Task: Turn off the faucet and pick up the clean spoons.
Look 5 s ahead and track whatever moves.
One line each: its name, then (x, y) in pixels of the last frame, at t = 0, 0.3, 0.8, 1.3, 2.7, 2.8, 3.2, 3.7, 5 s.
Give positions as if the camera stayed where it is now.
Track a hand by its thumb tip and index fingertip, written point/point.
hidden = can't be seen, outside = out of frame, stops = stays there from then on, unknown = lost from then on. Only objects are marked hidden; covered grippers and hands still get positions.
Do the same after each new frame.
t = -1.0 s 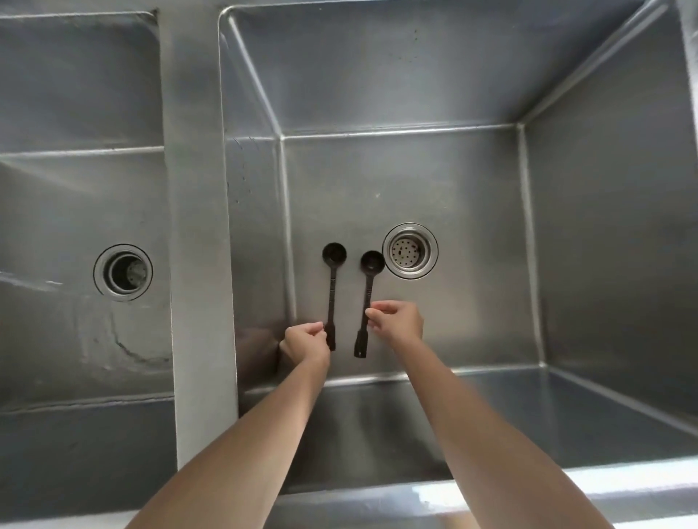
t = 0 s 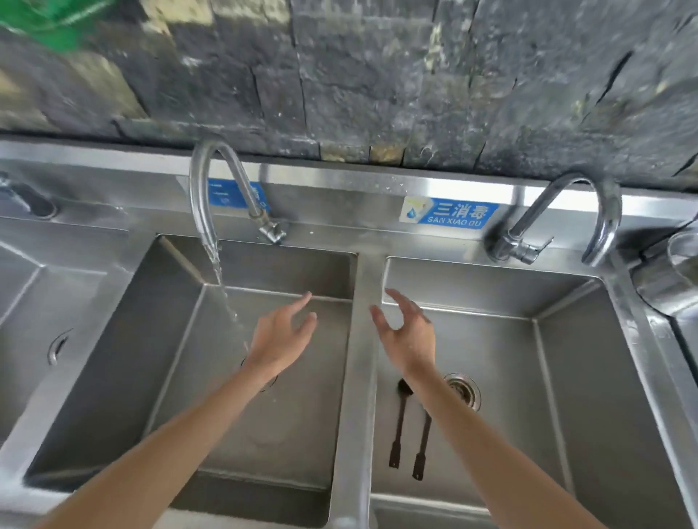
dark long-handled measuring spoon: (399, 424) (399, 424) (399, 424) (399, 424) (399, 424) (399, 424) (399, 424) (398, 408) (450, 327)
dark long-handled measuring spoon: (425, 434) (425, 434) (425, 434) (425, 434) (425, 434) (425, 434) (425, 434) (421, 424) (563, 380)
left hand: (312, 311)/(310, 289) (223, 267)/(218, 254) (245, 222)/(245, 204) (248, 216)/(246, 204) (394, 313)/(394, 276) (422, 339)/(422, 304) (423, 391)/(422, 392) (399, 407)/(396, 405) (440, 328)/(446, 332)
right hand: (374, 307)/(388, 289) (293, 273)/(313, 256) (270, 232)/(273, 227) (273, 231)/(277, 218) (416, 309)/(423, 290) (439, 330)/(445, 312) (445, 407)/(440, 401) (423, 417)/(424, 417) (555, 370)/(553, 374)

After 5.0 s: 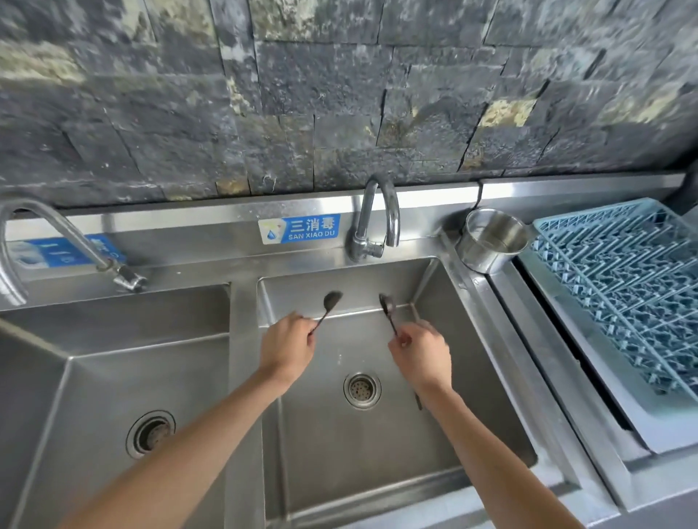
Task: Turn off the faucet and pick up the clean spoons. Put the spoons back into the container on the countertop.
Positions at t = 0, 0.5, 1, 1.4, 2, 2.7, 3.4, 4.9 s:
dark long-handled measuring spoon: (310, 332) (302, 358) (323, 388) (308, 470) outside hidden hidden hidden
dark long-handled measuring spoon: (402, 349) (412, 386) (409, 414) outside outside hidden hidden hidden
left hand: (303, 335)/(310, 337) (303, 360)/(306, 362) (332, 387)/(334, 373) (318, 465)/(323, 442) outside unknown
right hand: (400, 343)/(400, 347) (414, 377)/(411, 378) (407, 398)/(405, 392) (383, 499)/(372, 488) outside unknown

